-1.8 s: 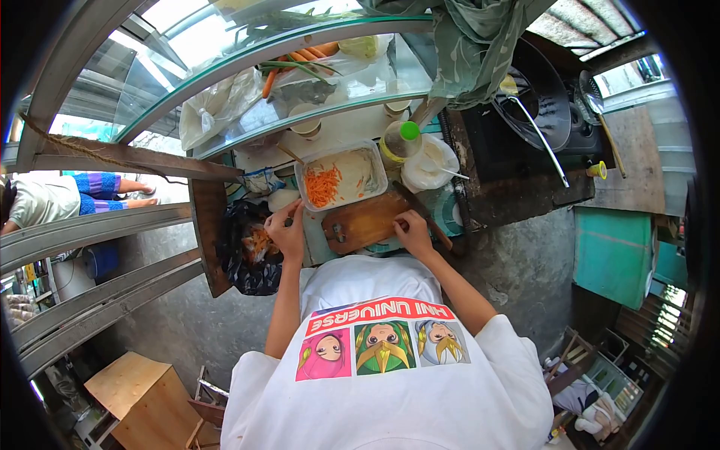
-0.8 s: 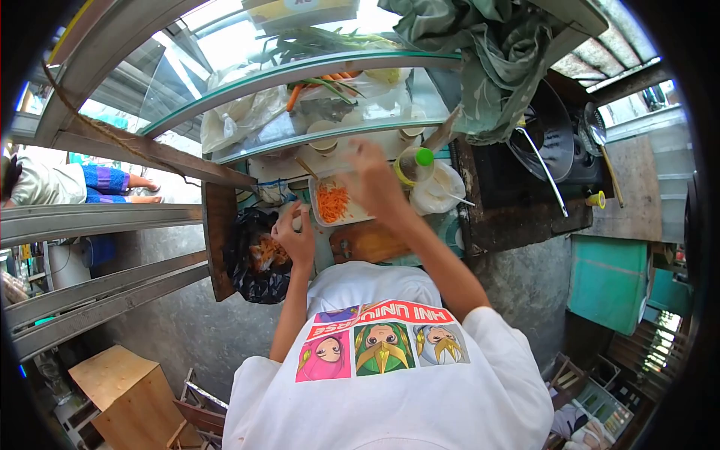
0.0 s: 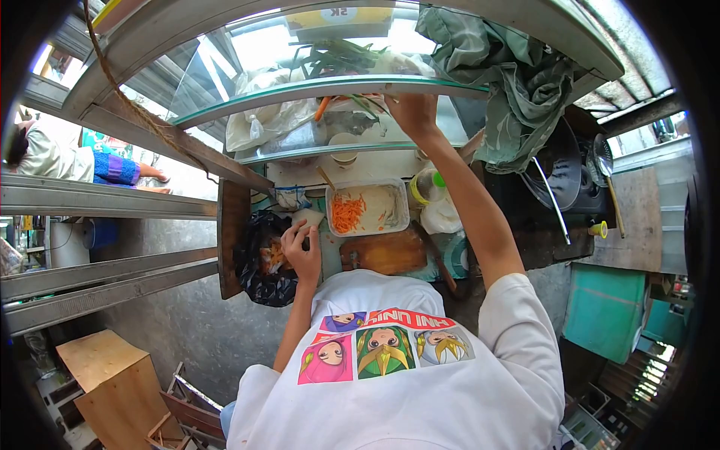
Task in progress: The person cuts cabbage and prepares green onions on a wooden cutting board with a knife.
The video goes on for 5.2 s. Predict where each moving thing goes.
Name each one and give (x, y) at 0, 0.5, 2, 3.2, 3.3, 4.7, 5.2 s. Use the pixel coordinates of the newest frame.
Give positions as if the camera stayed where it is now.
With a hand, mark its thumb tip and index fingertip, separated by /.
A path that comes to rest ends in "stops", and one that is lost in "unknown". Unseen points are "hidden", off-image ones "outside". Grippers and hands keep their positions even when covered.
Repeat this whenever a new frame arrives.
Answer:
pale cabbage wedge: (403, 74) (356, 191) (376, 255) (382, 261) (383, 263) (377, 263) (382, 280)
kitchen knife with wooden handle: (434, 256) hidden (429, 271) (385, 266) (386, 267) (391, 265) (423, 260)
left hand: (312, 229)/(311, 227) (346, 234)/(340, 207) (385, 268)/(363, 239) (393, 272)/(379, 252) (393, 272)/(378, 253) (385, 275)/(370, 248) (376, 260)/(393, 268)
right hand: (388, 89)/(393, 71) (374, 215)/(365, 212) (433, 288)/(437, 285) (402, 270)/(405, 282) (403, 270)/(403, 283) (406, 267)/(405, 281) (424, 270)/(412, 276)

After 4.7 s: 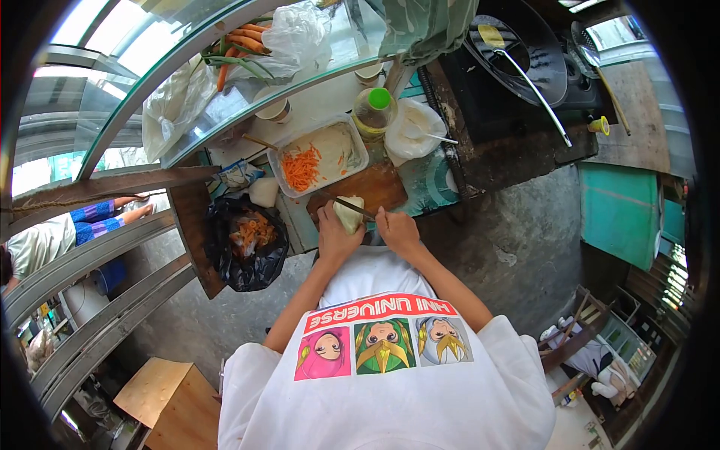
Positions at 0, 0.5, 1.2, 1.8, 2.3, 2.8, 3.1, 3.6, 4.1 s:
pale cabbage wedge: (349, 213) (359, 229) (344, 209) (346, 211) stops
kitchen knife with wooden handle: (361, 211) (397, 197) (381, 207) (359, 212) (357, 207) (362, 203) (365, 209) (366, 211) (375, 214)
left hand: (359, 224)/(332, 200) (341, 211)/(366, 215) (351, 221)/(333, 196) (354, 223)/(331, 200) (355, 225)/(332, 201) stops
right hand: (379, 210)/(385, 225) (402, 208)/(392, 217) (394, 209)/(398, 231) (380, 215)/(387, 232) (376, 208)/(382, 225) (381, 205)/(386, 219) (388, 210)/(392, 227) (385, 213)/(389, 227) (391, 206)/(394, 220)

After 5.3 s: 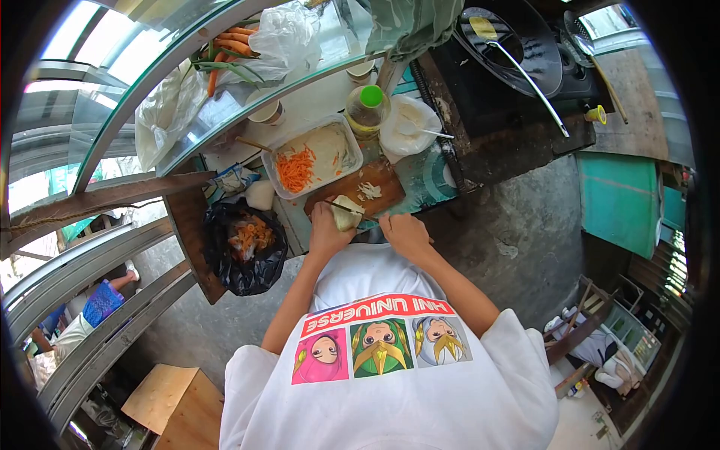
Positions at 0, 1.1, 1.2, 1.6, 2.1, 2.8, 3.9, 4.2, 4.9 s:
kitchen knife with wooden handle: (356, 213) (353, 209) (357, 212) (361, 214) (364, 203) (362, 216) (373, 219) (354, 221) (351, 217)
left hand: (351, 227)/(335, 198) (354, 226)/(332, 205) (354, 226)/(332, 206) (354, 226)/(334, 204) (355, 226)/(337, 202) (355, 229)/(335, 206) (356, 225)/(336, 201) (356, 217)/(351, 207) (355, 225)/(339, 202)
right hand: (385, 214)/(393, 231) (376, 210)/(384, 226) (377, 212)/(385, 227) (381, 214)/(389, 230) (383, 207)/(388, 218) (378, 217)/(386, 235) (391, 214)/(395, 229) (386, 224)/(396, 242) (371, 215)/(382, 230)

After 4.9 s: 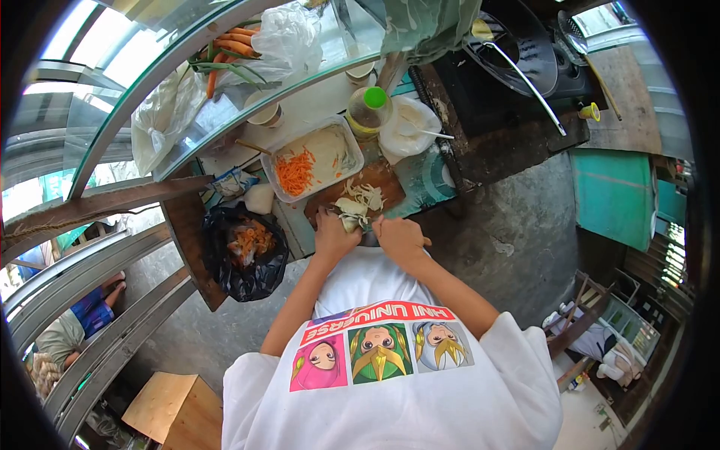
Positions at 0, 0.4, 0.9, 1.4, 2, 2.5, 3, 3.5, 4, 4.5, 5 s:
kitchen knife with wooden handle: (353, 219) (357, 216) (362, 216) (360, 216) (365, 206) (353, 217) (351, 217) (355, 214) (359, 213) (362, 212) (341, 225)
right hand: (373, 217)/(384, 232) (374, 213)/(382, 224) (390, 219)/(400, 234) (383, 217)/(392, 232) (377, 207)/(382, 215) (383, 214)/(393, 231) (370, 216)/(378, 230) (372, 218)/(377, 226) (375, 214)/(380, 223) (385, 213)/(392, 225) (364, 223)/(376, 236)

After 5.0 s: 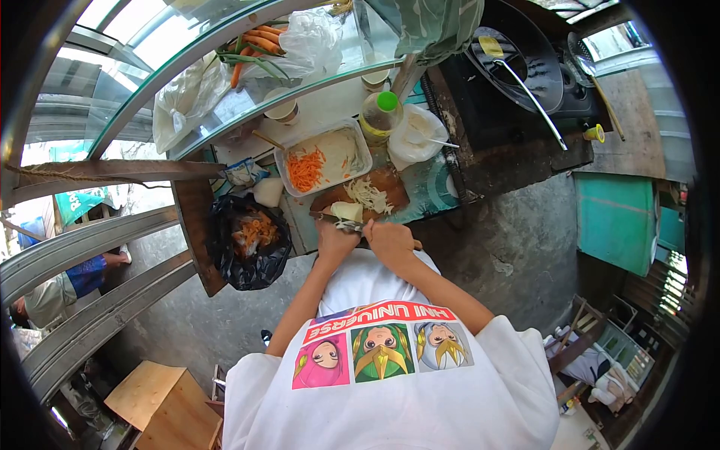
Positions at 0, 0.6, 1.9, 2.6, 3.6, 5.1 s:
kitchen knife with wooden handle: (345, 223) (351, 221) (360, 229) (362, 220) (361, 221) (367, 216)
left hand: (365, 223)/(352, 210) (359, 226)/(340, 206) (361, 230)/(347, 209) (360, 231)/(338, 213) (360, 233)/(339, 213) (363, 236)/(344, 214)
right hand: (368, 222)/(378, 236) (368, 217)/(378, 232) (385, 230)/(395, 247) (377, 220)/(386, 236) (379, 221)/(387, 238) (385, 219)/(391, 231)

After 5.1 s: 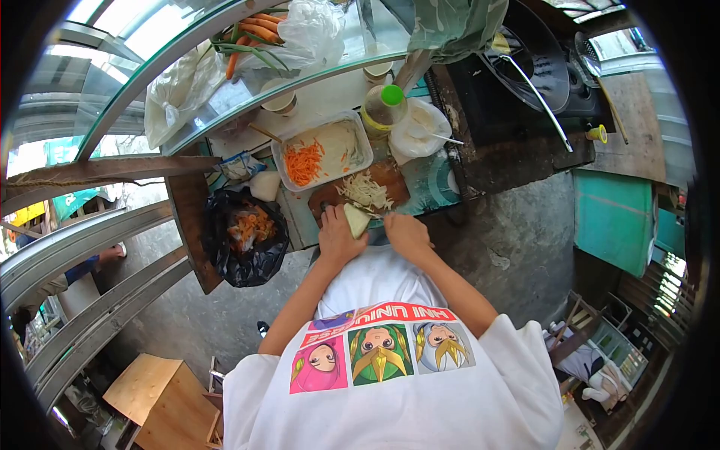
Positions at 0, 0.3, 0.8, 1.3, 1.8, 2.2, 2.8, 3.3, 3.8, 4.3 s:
pale cabbage wedge: (356, 219) (346, 222) (329, 225) (331, 217) (333, 217) (329, 215) (333, 217) stops
kitchen knife with wooden handle: (367, 211) (389, 205) (382, 206) (360, 217) (352, 220) (347, 219) (350, 217) (353, 214) (361, 218) (358, 210)
left hand: (362, 233)/(343, 209) (353, 239)/(342, 206) (325, 226)/(331, 210) (329, 213)/(307, 197) (346, 230)/(316, 201) (345, 227)/(312, 201) (349, 230)/(316, 204) (348, 225)/(316, 200) stops
right hand: (386, 216)/(391, 228) (408, 209)/(413, 227) (389, 213)/(395, 230) (372, 219)/(382, 238) (369, 226)/(380, 246) (375, 237)/(387, 250) (380, 225)/(389, 243) (378, 219)/(385, 236) (383, 219)/(391, 236) (378, 212)/(382, 227)

